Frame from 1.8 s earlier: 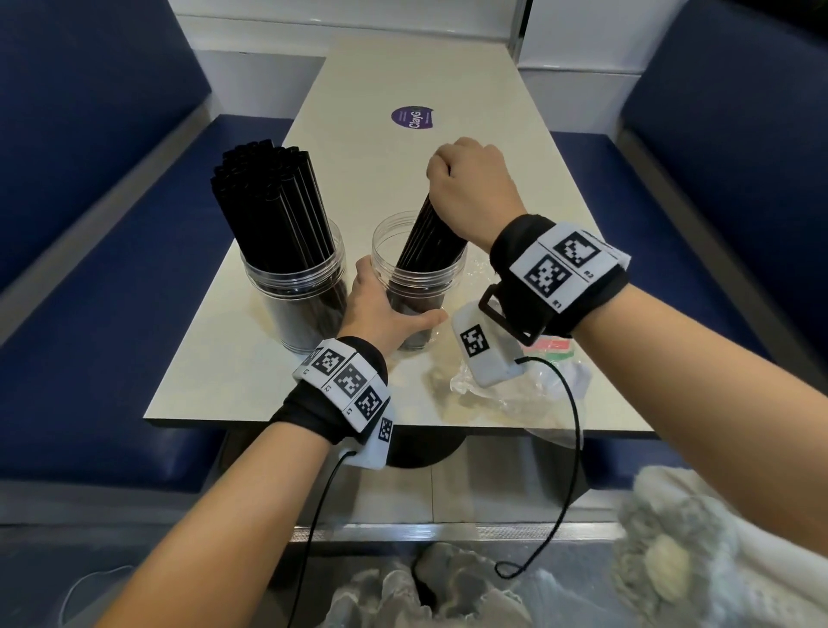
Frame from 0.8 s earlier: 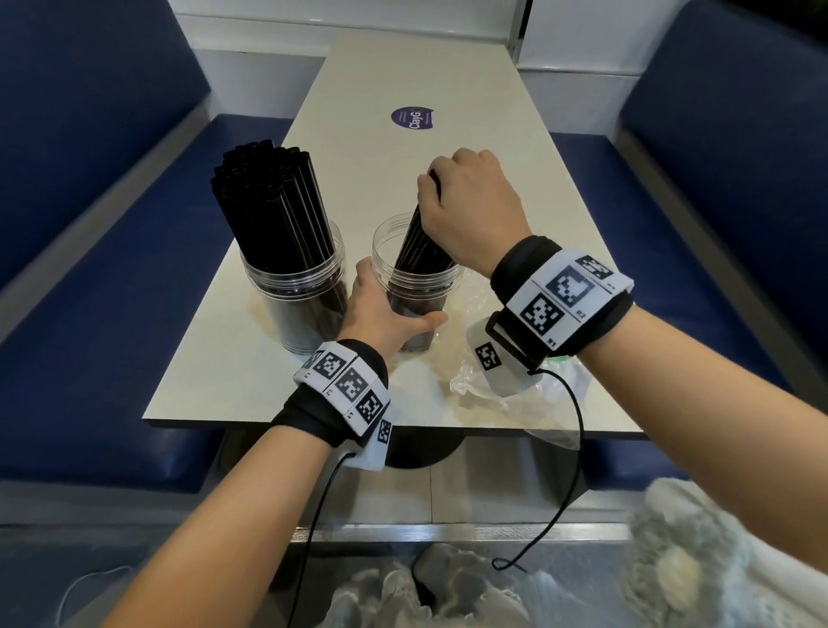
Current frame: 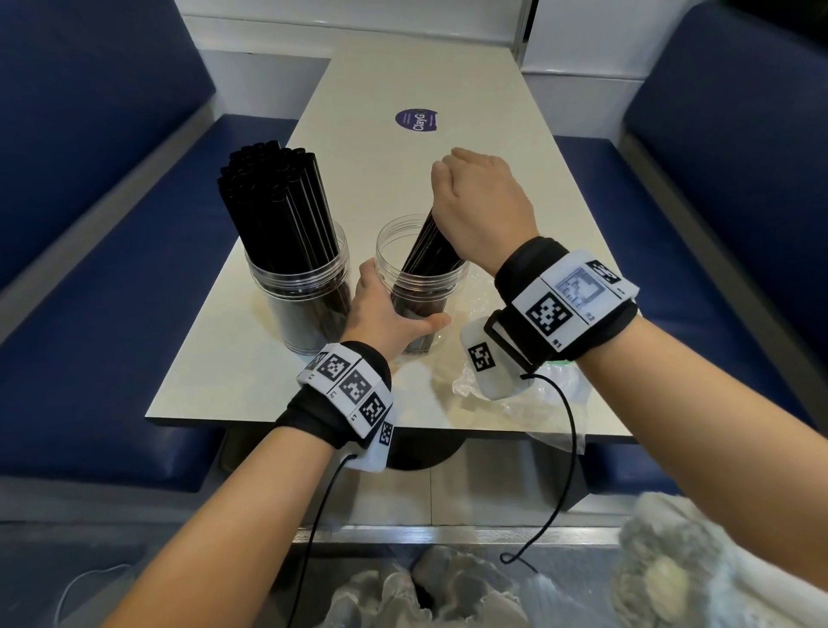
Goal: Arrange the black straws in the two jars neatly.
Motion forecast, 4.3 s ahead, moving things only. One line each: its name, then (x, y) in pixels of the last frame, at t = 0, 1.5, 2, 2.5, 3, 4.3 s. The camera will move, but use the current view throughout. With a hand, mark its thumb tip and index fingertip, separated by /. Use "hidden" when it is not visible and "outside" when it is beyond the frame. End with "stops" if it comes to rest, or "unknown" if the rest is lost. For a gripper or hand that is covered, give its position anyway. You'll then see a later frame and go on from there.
right hand: (451, 165)/(445, 195) (406, 188)/(425, 182) (435, 172)/(442, 191) (446, 175)/(453, 199) (449, 164)/(426, 160) (437, 157)/(447, 193)

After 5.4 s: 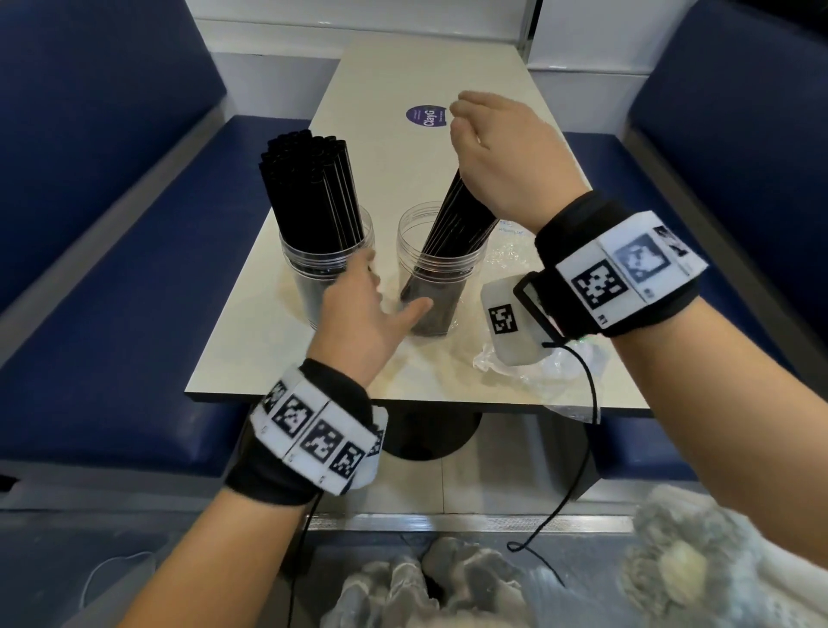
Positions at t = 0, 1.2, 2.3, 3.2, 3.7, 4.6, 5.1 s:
thick bundle of black straws: (318, 215) (327, 228) (332, 242) (319, 229) (335, 239) (345, 232) (337, 233)
clear plastic jar: (326, 274) (318, 287) (317, 287) (312, 286) (321, 287) (323, 287) (322, 279)
left hand: (430, 292)/(370, 246) (357, 284)/(288, 217) (349, 298)/(278, 220) (345, 292)/(273, 205) (353, 294)/(295, 205) (351, 299)/(303, 212) (351, 291)/(304, 206)
right hand: (461, 111)/(459, 146) (286, 169)/(288, 131) (273, 224)/(295, 187) (287, 178)/(324, 173) (291, 167)/(300, 164) (332, 148)/(326, 158) (321, 153)/(329, 165)

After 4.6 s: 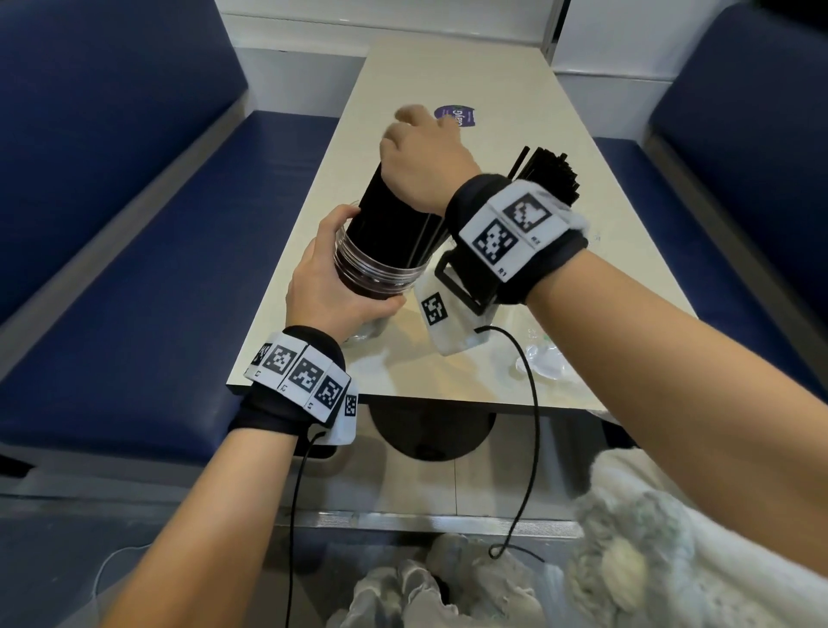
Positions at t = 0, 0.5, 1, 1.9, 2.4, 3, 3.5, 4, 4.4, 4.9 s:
thick bundle of black straws: (392, 229) (384, 230) (389, 226) (394, 222) (394, 219) (384, 226) (384, 218) (382, 216) (382, 224) (383, 211)
clear plastic jar: (375, 284) (373, 276) (388, 273) (392, 272) (391, 270) (390, 270) (393, 272) (391, 270) (386, 271) (379, 267)
left hand: (401, 297)/(358, 208) (400, 289)/(356, 202) (412, 280)/(352, 202) (420, 279)/(357, 212) (429, 281)/(354, 214) (426, 271)/(366, 223) (421, 278)/(359, 215) (416, 275)/(359, 218) (429, 267)/(371, 224) (401, 264)/(352, 208)
right hand: (393, 144)/(381, 154) (382, 148)/(384, 161) (361, 137)/(370, 159) (376, 141)/(378, 149) (374, 144)/(381, 166) (320, 174)/(329, 162) (369, 165)/(374, 163) (376, 148)/(378, 145) (322, 175)/(326, 144) (369, 132)/(356, 134)

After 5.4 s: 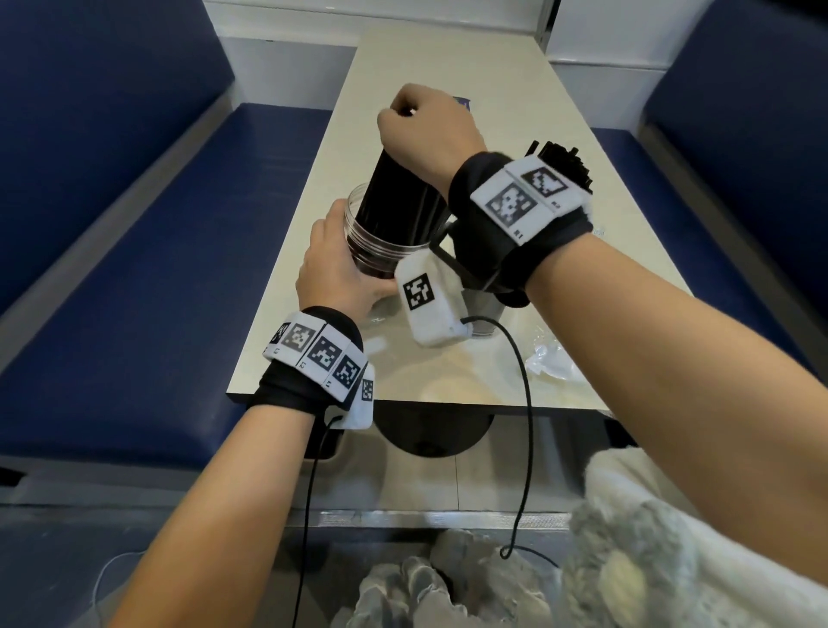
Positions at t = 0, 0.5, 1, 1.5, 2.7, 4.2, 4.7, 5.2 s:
thick bundle of black straws: (399, 207) (382, 211) (383, 210) (380, 207) (392, 222) (405, 217) (407, 212) (414, 217)
clear plastic jar: (382, 265) (380, 269) (384, 269) (381, 265) (389, 274) (401, 272) stops
left hand: (398, 265)/(344, 196) (408, 274)/(347, 205) (418, 275)/(353, 213) (415, 270)/(358, 214) (415, 282)/(363, 215) (441, 278)/(375, 223) (433, 272)/(364, 220) (423, 252)/(319, 181)
right hand: (386, 114)/(378, 128) (377, 153)/(360, 180) (360, 187)/(385, 128) (393, 141)/(432, 131) (355, 127)/(356, 154) (386, 137)/(384, 157) (430, 115)/(421, 123) (620, 150)/(607, 106)

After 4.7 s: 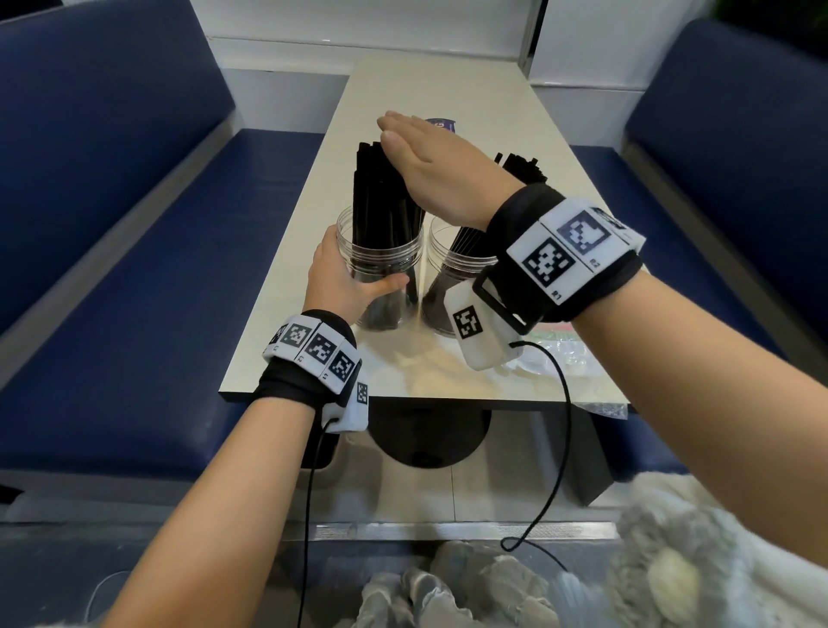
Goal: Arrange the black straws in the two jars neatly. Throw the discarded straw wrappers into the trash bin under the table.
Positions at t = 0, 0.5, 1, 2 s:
clear plastic straw wrapper: (550, 341) (550, 341) (550, 341) (684, 326)
left hand: (411, 275)/(348, 230) (395, 253)/(300, 192) (569, 314)/(543, 280) (639, 358)/(638, 319)
right hand: (396, 132)/(392, 140) (555, 157)/(544, 120) (586, 292)/(625, 283) (650, 329)/(694, 263)

